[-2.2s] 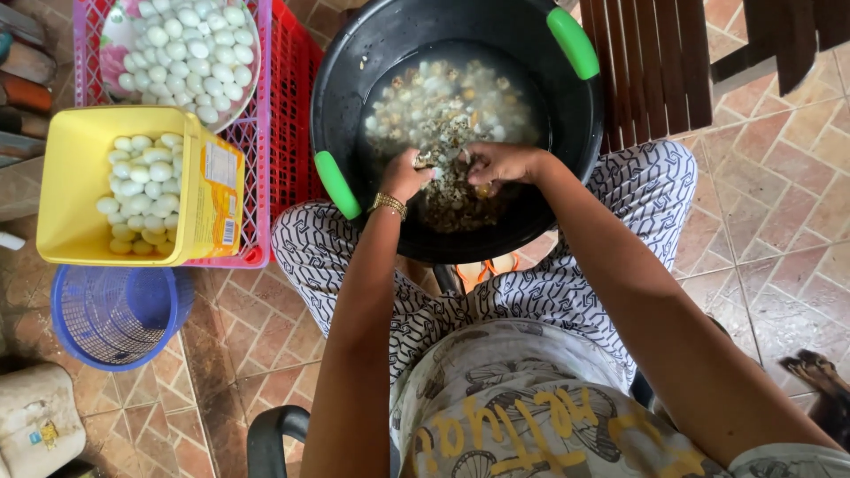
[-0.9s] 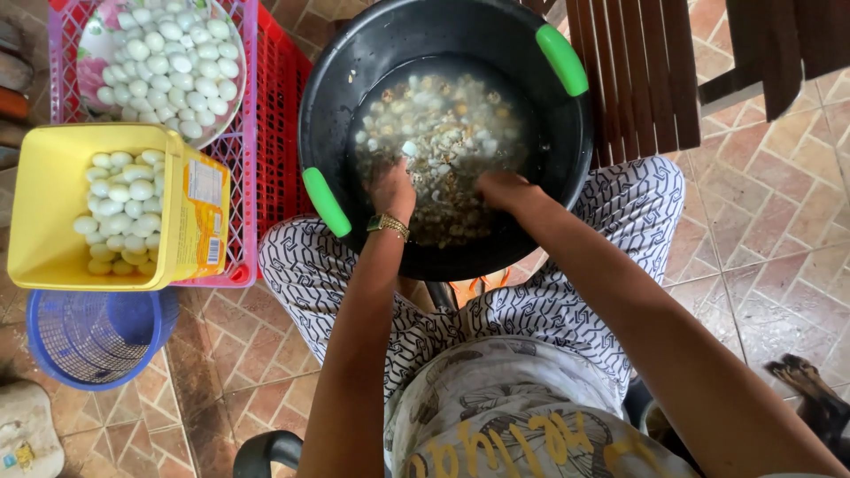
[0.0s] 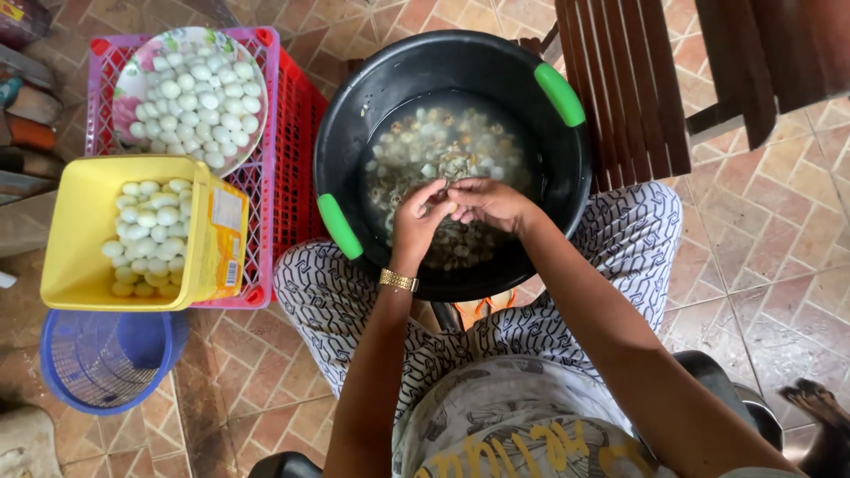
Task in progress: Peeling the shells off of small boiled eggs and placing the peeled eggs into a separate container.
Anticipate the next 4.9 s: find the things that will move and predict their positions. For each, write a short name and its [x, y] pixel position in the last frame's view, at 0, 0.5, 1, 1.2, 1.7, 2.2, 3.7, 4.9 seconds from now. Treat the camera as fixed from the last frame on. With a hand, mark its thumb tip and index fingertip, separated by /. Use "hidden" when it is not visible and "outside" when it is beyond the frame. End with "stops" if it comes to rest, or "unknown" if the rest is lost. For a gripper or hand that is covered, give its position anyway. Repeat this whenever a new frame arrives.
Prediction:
small boiled quail egg: [445, 197] [424, 190] [423, 190] [435, 193] [440, 194] [445, 195] [442, 204] [436, 205]
left hand: [453, 201]/[444, 178] [419, 184]/[426, 170] [414, 187]/[423, 182] [429, 191]/[436, 186] [433, 212]/[433, 223] [441, 196]/[438, 189] [439, 203]/[439, 197] [429, 196]/[435, 200]
right hand: [449, 192]/[445, 192] [473, 190]/[482, 187] [426, 197]/[424, 181] [434, 205]/[437, 184] [480, 217]/[485, 209] [445, 206]/[451, 189] [452, 207]/[454, 207] [436, 209]/[441, 198]

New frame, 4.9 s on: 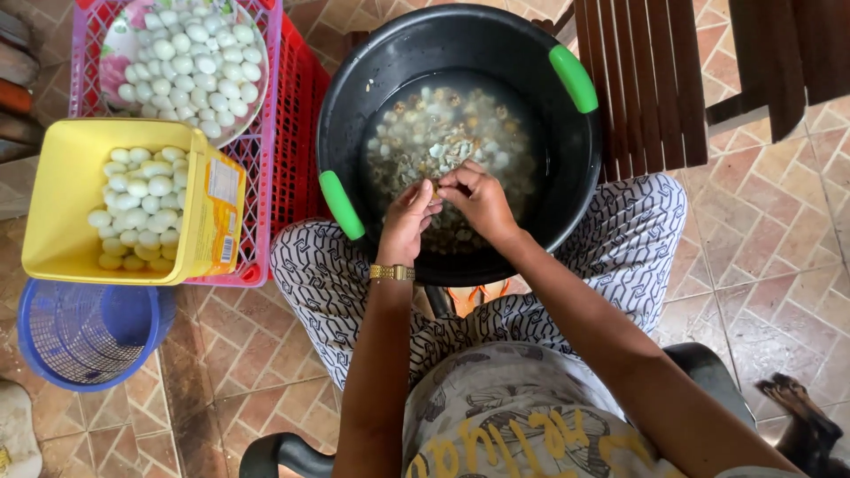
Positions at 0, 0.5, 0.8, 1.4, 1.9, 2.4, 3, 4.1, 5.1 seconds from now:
right hand: [436, 192]/[442, 181] [440, 184]/[446, 183] [450, 179]/[454, 177] [446, 189]/[450, 182] [438, 188]/[450, 183] [445, 183]/[452, 184] [448, 184]/[450, 183] [451, 180]/[454, 183] [457, 179]/[456, 181]

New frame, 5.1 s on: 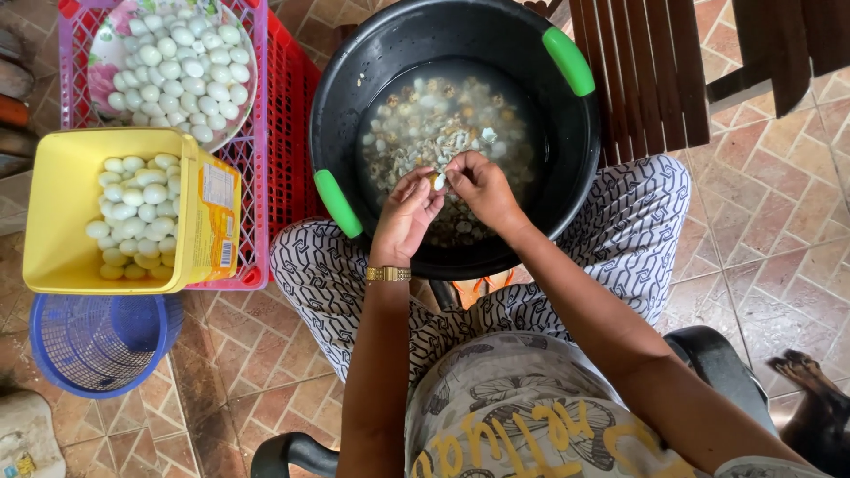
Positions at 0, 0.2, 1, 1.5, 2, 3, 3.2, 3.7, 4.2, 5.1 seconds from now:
small boiled quail egg: [438, 181] [439, 180] [435, 177] [476, 164] [475, 169] [476, 162] [479, 163] [476, 166] [472, 176] [480, 173]
left hand: [426, 180]/[431, 168] [429, 181]/[432, 168] [423, 178]/[428, 159] [467, 173]/[467, 156] [468, 171]/[469, 153] [473, 161]/[471, 143] [472, 159]/[473, 144] [465, 162]/[469, 153] [468, 168]/[464, 156] [473, 176]/[472, 158]
right hand: [451, 172]/[450, 174] [453, 171]/[451, 172] [463, 165]/[462, 169] [484, 172]/[490, 160] [484, 166]/[486, 167] [492, 156]/[487, 162] [494, 158]/[490, 164] [494, 164]/[490, 170] [487, 170]/[483, 177] [512, 153]/[507, 156]

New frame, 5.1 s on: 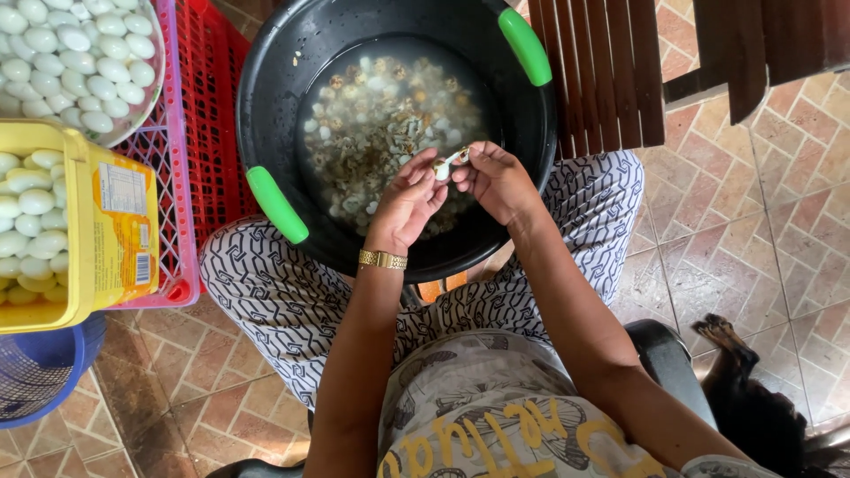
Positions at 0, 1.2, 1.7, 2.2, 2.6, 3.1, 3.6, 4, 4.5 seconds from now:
small boiled quail egg: [441, 170] [421, 173] [424, 177] [427, 175] [429, 174] [429, 175] [429, 172] [423, 169] [417, 170]
left hand: [433, 173]/[432, 152] [416, 165]/[413, 156] [422, 169]/[413, 156] [424, 170]/[414, 159] [426, 171]/[415, 160] [428, 170]/[417, 156] [428, 164]/[423, 157] [415, 159]/[419, 155] [408, 154]/[412, 150]
right hand: [474, 148]/[469, 151] [442, 161]/[443, 154] [424, 178]/[431, 164] [428, 167]/[430, 162] [434, 164]/[436, 163] [438, 166]/[437, 165] [440, 164]/[436, 164] [444, 155]/[441, 157] [436, 156]/[442, 154]

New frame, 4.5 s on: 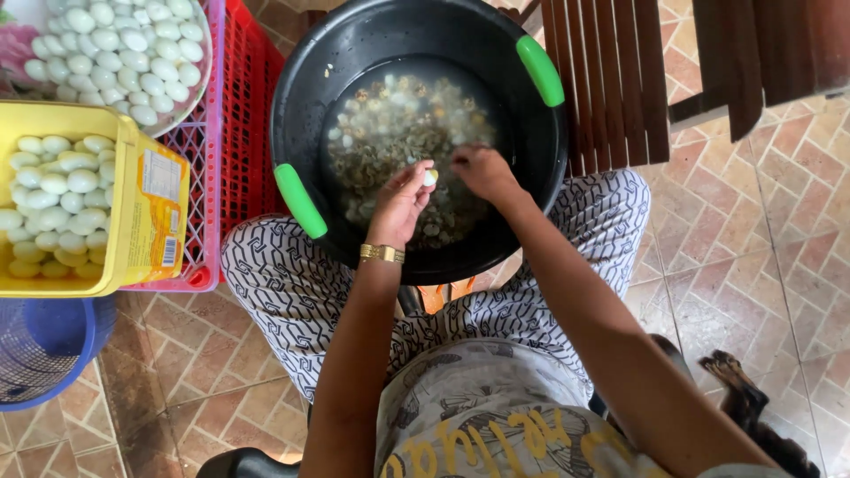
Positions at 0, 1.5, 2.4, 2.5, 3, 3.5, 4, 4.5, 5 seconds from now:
left hand: [422, 161]/[426, 158] [450, 174]/[436, 154] [445, 171]/[438, 161] [444, 171]/[436, 162] [448, 172]/[437, 163] [443, 171]/[436, 160] [436, 169]/[428, 155] [441, 171]/[426, 141] [445, 176]/[434, 150]
right hand: [447, 166]/[453, 165] [444, 168]/[450, 161] [449, 166]/[452, 171] [447, 168]/[449, 173] [446, 169]/[447, 175] [458, 157]/[453, 167] [463, 157]/[458, 166] [474, 155]/[466, 157] [451, 164]/[451, 162]

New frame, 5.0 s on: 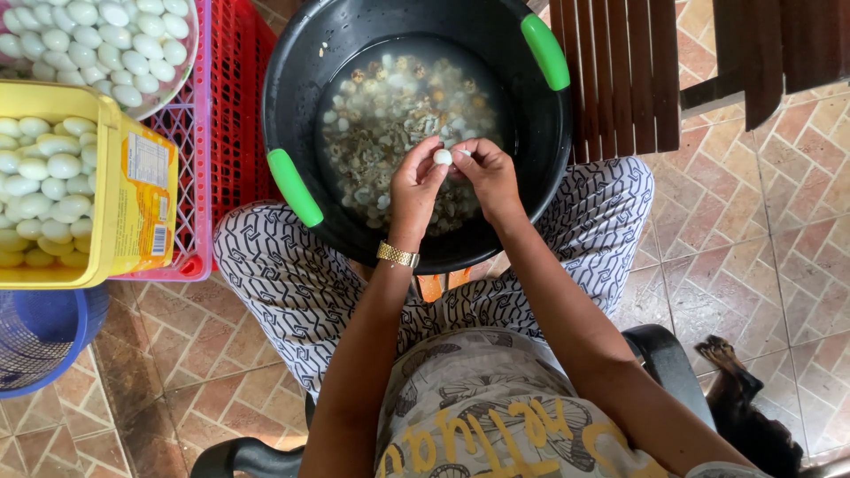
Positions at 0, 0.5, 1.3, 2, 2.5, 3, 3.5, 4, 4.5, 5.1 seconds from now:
small boiled quail egg: [442, 157] [439, 163] [403, 134] hidden hidden hidden hidden hidden hidden hidden
left hand: [447, 165]/[436, 137] [449, 162]/[438, 145] [391, 124]/[398, 121] outside unknown
right hand: [454, 153]/[453, 151] [451, 155]/[449, 153] [475, 164]/[485, 144] [456, 187]/[462, 173] [454, 190]/[461, 179] [450, 177]/[448, 161] [450, 83]/[446, 77] [465, 103]/[470, 93] [451, 135]/[444, 131] [452, 145]/[437, 135]

